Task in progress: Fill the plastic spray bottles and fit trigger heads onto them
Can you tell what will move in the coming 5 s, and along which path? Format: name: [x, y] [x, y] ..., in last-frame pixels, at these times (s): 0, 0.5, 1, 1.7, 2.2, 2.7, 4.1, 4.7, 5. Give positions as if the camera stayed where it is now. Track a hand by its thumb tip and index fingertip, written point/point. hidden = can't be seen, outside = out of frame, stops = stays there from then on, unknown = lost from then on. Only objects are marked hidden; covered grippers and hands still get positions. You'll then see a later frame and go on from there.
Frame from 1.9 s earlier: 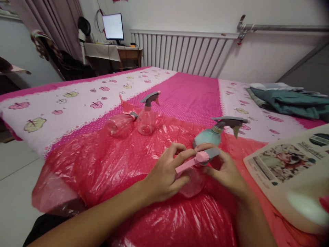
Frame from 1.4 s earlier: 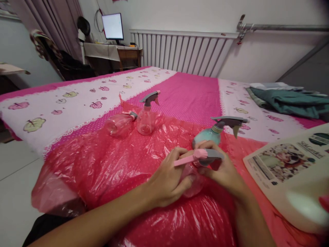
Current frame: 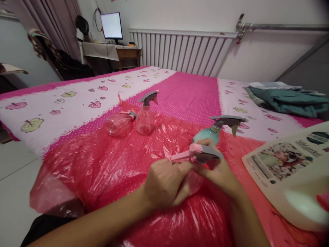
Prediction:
clear pink spray bottle with grey and pink trigger head: [197, 167] [197, 167] [197, 165] [197, 165] [198, 166] [198, 166] [198, 158] stops
left hand: [186, 175]/[196, 167] [184, 170]/[197, 160] [182, 170]/[193, 162] [184, 173]/[198, 162] [185, 171]/[198, 162] [186, 170]/[198, 162] [196, 179]/[210, 164] stops
right hand: [187, 162]/[196, 153] [188, 163]/[196, 153] [200, 161]/[198, 153] [200, 158]/[202, 154] [200, 164]/[197, 153] [200, 166]/[199, 156] [189, 163]/[200, 155] [210, 155]/[203, 138] [210, 155]/[201, 128]

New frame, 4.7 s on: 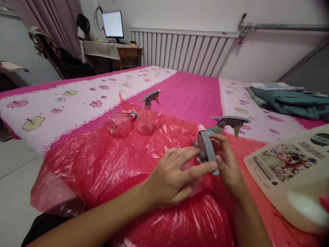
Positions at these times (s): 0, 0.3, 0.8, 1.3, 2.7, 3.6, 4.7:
left hand: [197, 179]/[213, 166] [198, 181]/[213, 166] [198, 180]/[213, 166] [196, 178]/[212, 167] [193, 177]/[208, 159] [201, 186]/[219, 175] [196, 180]/[212, 170]
right hand: [212, 155]/[205, 138] [213, 156]/[203, 128] [215, 159]/[197, 135] [212, 168]/[203, 139] [210, 161]/[211, 143] [212, 163]/[208, 149] [242, 157]/[216, 162]

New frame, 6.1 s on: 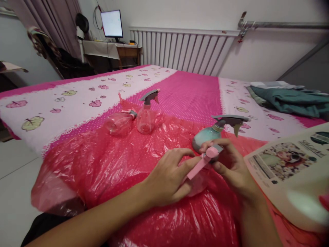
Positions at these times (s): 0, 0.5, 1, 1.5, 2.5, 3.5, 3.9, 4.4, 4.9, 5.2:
clear pink spray bottle with grey and pink trigger head: [203, 168] [201, 164] [201, 164] [202, 165] [200, 164] [203, 162] [206, 164] stops
left hand: [191, 178]/[205, 161] [192, 172]/[194, 147] [187, 173]/[201, 162] [189, 173]/[204, 162] [183, 172]/[205, 158] [188, 173]/[208, 166] [183, 170]/[207, 165] [182, 169]/[209, 161] [183, 170]/[210, 164] [184, 171]/[211, 164]
right hand: [209, 162]/[209, 147] [203, 166]/[211, 150] [196, 166]/[199, 155] [206, 164]/[198, 153] [198, 167]/[210, 143] [195, 168]/[205, 139] [215, 158]/[215, 148] [207, 161]/[208, 148] [238, 161]/[219, 147] [235, 160]/[216, 143]

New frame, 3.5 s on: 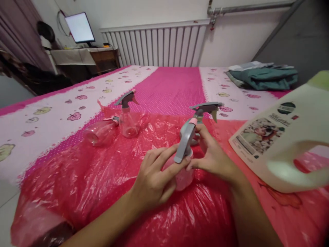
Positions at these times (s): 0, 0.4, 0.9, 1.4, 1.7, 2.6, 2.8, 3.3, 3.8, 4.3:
clear pink spray bottle with grey and pink trigger head: [185, 157] [187, 158] [186, 158] [187, 158] [185, 158] [185, 160] [185, 162] [186, 164] [183, 165] [182, 165]
right hand: [178, 164]/[185, 133] [193, 151]/[193, 141] [185, 156]/[186, 143] [207, 151]/[192, 140] [206, 151]/[191, 136] [204, 152]/[205, 146] [198, 160]/[193, 143] [191, 175]/[189, 146] [187, 163]/[190, 146] [196, 147]/[192, 148]

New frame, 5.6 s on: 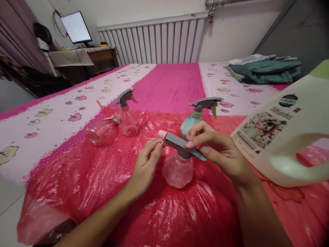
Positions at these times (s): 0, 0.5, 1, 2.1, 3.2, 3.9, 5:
left hand: [164, 142]/[170, 145] [162, 146]/[163, 133] [173, 169]/[179, 149] [175, 174]/[181, 165] [187, 179]/[180, 148] [183, 175]/[181, 147] [185, 176]/[181, 147]
right hand: [197, 148]/[186, 147] [192, 147]/[179, 137] [189, 150]/[181, 134] [188, 161]/[184, 126] [189, 147]/[190, 124] [212, 129]/[204, 131] [204, 142]/[202, 139]

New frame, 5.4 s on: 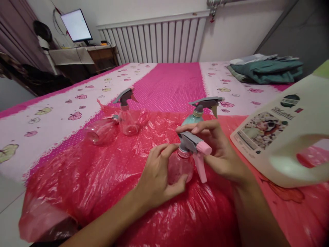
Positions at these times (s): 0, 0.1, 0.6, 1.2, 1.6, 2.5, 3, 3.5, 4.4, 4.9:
right hand: [191, 148]/[195, 137] [190, 148]/[193, 137] [183, 154]/[185, 134] [175, 158]/[179, 130] [175, 159]/[182, 124] [185, 151]/[184, 118] [183, 152]/[177, 139] [184, 150]/[177, 145] [182, 154]/[177, 146] [181, 154]/[178, 146]

